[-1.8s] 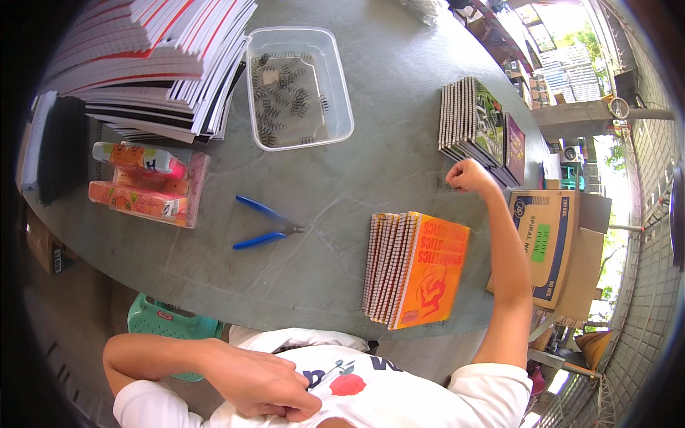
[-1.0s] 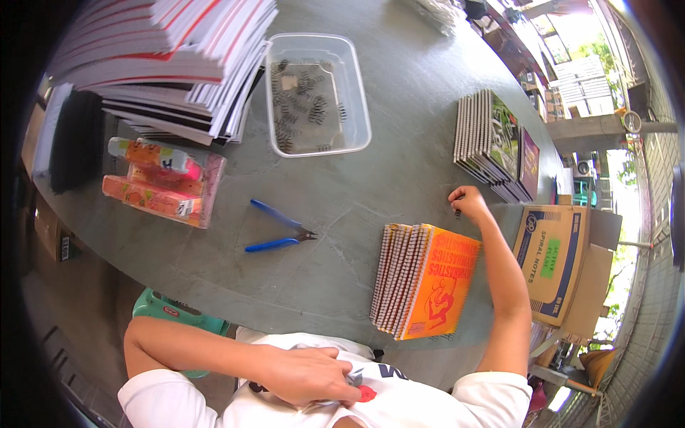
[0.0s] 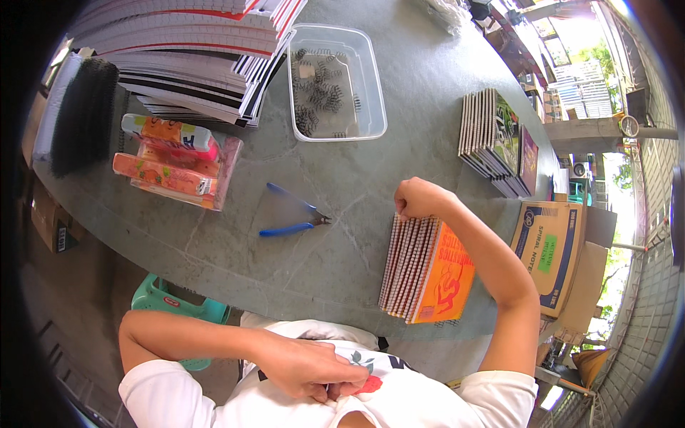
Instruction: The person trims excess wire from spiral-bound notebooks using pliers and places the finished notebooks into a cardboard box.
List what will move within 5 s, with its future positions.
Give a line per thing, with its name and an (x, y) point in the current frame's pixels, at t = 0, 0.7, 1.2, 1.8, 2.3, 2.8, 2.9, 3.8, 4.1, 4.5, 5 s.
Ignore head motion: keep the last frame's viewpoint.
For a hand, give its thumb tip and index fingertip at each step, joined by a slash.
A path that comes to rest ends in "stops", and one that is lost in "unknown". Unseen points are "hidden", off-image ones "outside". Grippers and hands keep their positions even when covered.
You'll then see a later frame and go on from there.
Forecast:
blue-handled cutting pliers: (302, 215) (304, 220) (365, 237) (369, 237) (372, 229) (374, 239) (375, 239) (340, 241) (378, 237) (377, 236) (391, 226)
left hand: (324, 405)/(343, 397) (280, 233)/(304, 201) (370, 225)/(365, 237) (373, 223)/(369, 239) (379, 238)/(364, 238) (379, 224)/(376, 240) (377, 223)/(376, 239) (385, 235)/(374, 232) (388, 222)/(379, 238) (386, 223)/(376, 237) (394, 231)/(377, 230)
right hand: (404, 220)/(401, 211) (378, 126)/(384, 99) (428, 208)/(431, 219) (430, 207)/(437, 224) stops

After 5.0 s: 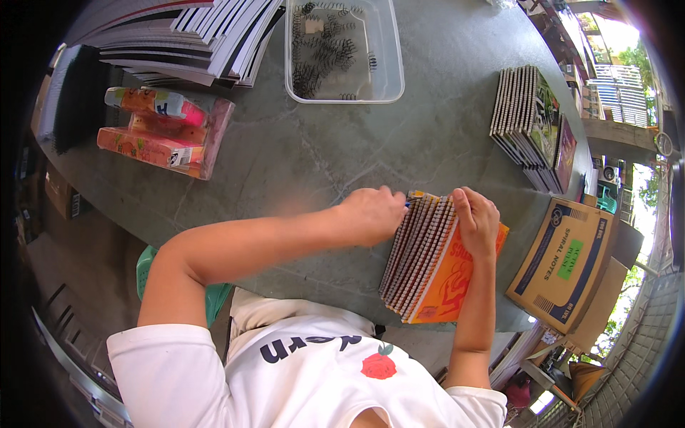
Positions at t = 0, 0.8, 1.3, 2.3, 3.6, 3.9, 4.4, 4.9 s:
blue-handled cutting pliers: (405, 205) (397, 222) (405, 219) (416, 202) (419, 224) (426, 210) (346, 164) (346, 164)
stack of orange spiral notebooks: (438, 260) (437, 261) (439, 261) (439, 262) (440, 261) (440, 263) (458, 276) (450, 266)
left hand: (405, 212)/(387, 208) (410, 204)/(400, 224) (421, 201)/(408, 221) (417, 208)/(400, 202) (428, 202)/(416, 228) (421, 217)/(414, 199) (414, 193)/(411, 164) (444, 187)/(433, 196)
right hand: (458, 189)/(462, 209) (463, 190)/(460, 209) (470, 190)/(452, 201) (470, 189)/(451, 199) (472, 190)/(451, 200) (471, 189)/(450, 201) (419, 253)/(426, 232) (378, 291)/(360, 278)

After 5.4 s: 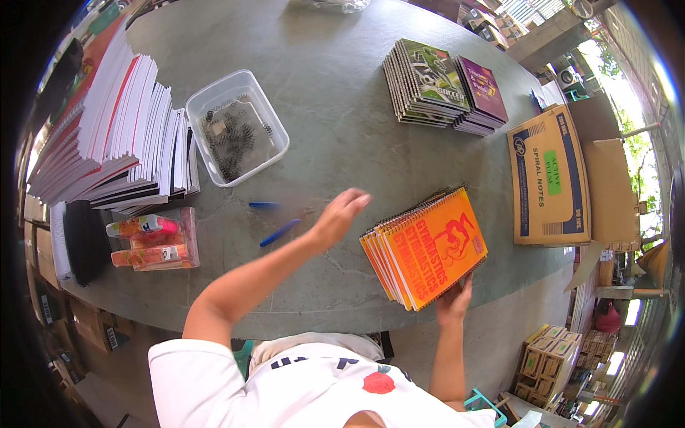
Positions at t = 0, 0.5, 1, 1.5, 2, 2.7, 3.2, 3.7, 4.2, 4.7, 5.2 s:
blue-handled cutting pliers: (285, 217) (285, 217) (285, 217) (285, 217) (304, 209) (312, 204) (318, 197) (316, 197) (313, 197) (315, 194) (325, 193)
stack of orange spiral notebooks: (427, 248) (416, 237) (397, 238) (411, 232) (375, 241) stops
left hand: (366, 198)/(367, 201) (382, 222)/(382, 200) (358, 241)/(329, 204) (347, 235)/(337, 195) (303, 225)/(300, 206) (308, 213)/(308, 207) (314, 206)/(314, 196) (311, 202)/(311, 188) (311, 202)/(312, 184) (312, 196)/(312, 182) (319, 202)/(320, 191)
right hand: (469, 273)/(450, 264) (478, 236)/(441, 234) (454, 208)/(423, 220) (467, 191)/(451, 187) (339, 191)/(346, 171) (340, 188)/(337, 193) (338, 186)/(335, 190) (341, 186)/(338, 194) (340, 189)/(340, 194) (346, 181)/(346, 188) (330, 152)/(338, 186)

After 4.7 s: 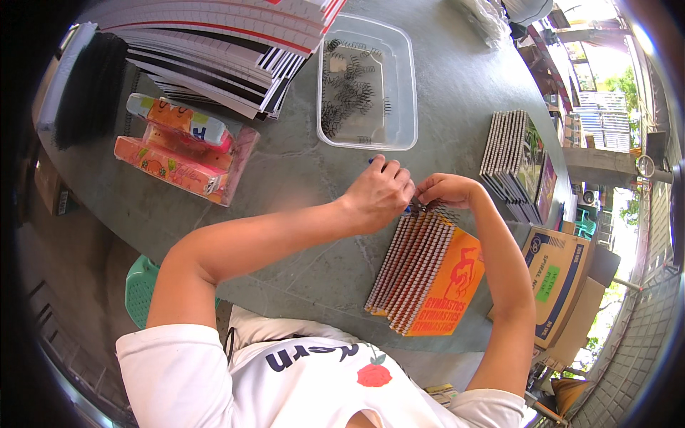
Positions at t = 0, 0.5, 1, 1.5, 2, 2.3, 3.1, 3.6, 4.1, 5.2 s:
blue-handled cutting pliers: (408, 208) (415, 212) (418, 212) (420, 211) (421, 215) (423, 216) (428, 220) (429, 218) (438, 222) (350, 272)
left hand: (388, 199)/(396, 186) (390, 208)/(395, 198) (399, 205)/(403, 196) (397, 205)/(413, 184) (396, 209)/(404, 198) (400, 207)/(415, 191) (407, 211)/(421, 193) (404, 214)/(417, 196) (409, 213)/(423, 195) (360, 220)/(362, 175)
right hand: (418, 200)/(409, 204) (423, 168)/(409, 200) (428, 165)/(411, 201) (423, 179)/(413, 194) (423, 175)/(413, 197) (424, 180)/(414, 194) (426, 187)/(412, 194) (427, 185)/(417, 195) (427, 186)/(414, 194) (428, 204)/(426, 196)

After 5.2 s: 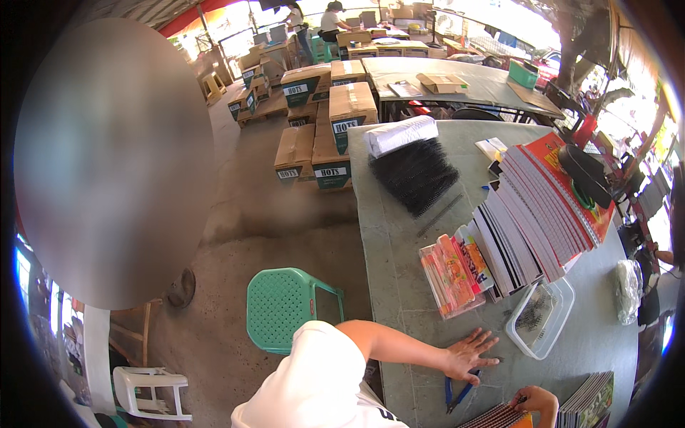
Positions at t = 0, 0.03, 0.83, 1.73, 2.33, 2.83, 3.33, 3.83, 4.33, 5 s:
blue-handled cutting pliers: (458, 394) (458, 394) (458, 394) (451, 402) (476, 398) (477, 399) (478, 393) (481, 397) stops
stack of orange spiral notebooks: (501, 419) (501, 419) (501, 419) (501, 419) outside outside outside stops
left hand: (474, 385)/(497, 362) (478, 384)/(499, 360) (498, 379)/(502, 374) (439, 391)/(467, 396) (481, 393)/(469, 401) (481, 391)/(469, 401) (482, 394)/(471, 397) (486, 395)/(474, 400) stops

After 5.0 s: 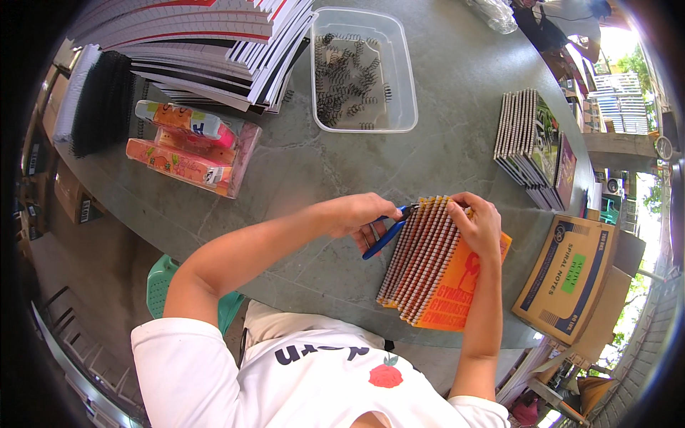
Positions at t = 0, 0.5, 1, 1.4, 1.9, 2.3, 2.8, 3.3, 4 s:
blue-handled cutting pliers: (391, 227) (386, 215) (395, 214) (408, 205) (403, 214) (402, 213) (417, 202) (411, 219) (409, 216)
left hand: (398, 213)/(393, 228) (397, 215)/(386, 216) (403, 199)/(398, 218) (403, 210)/(399, 191) (413, 201)/(406, 218) (412, 205)/(403, 215) (420, 207)/(411, 199) (425, 207)/(410, 226) (421, 201)/(410, 224)

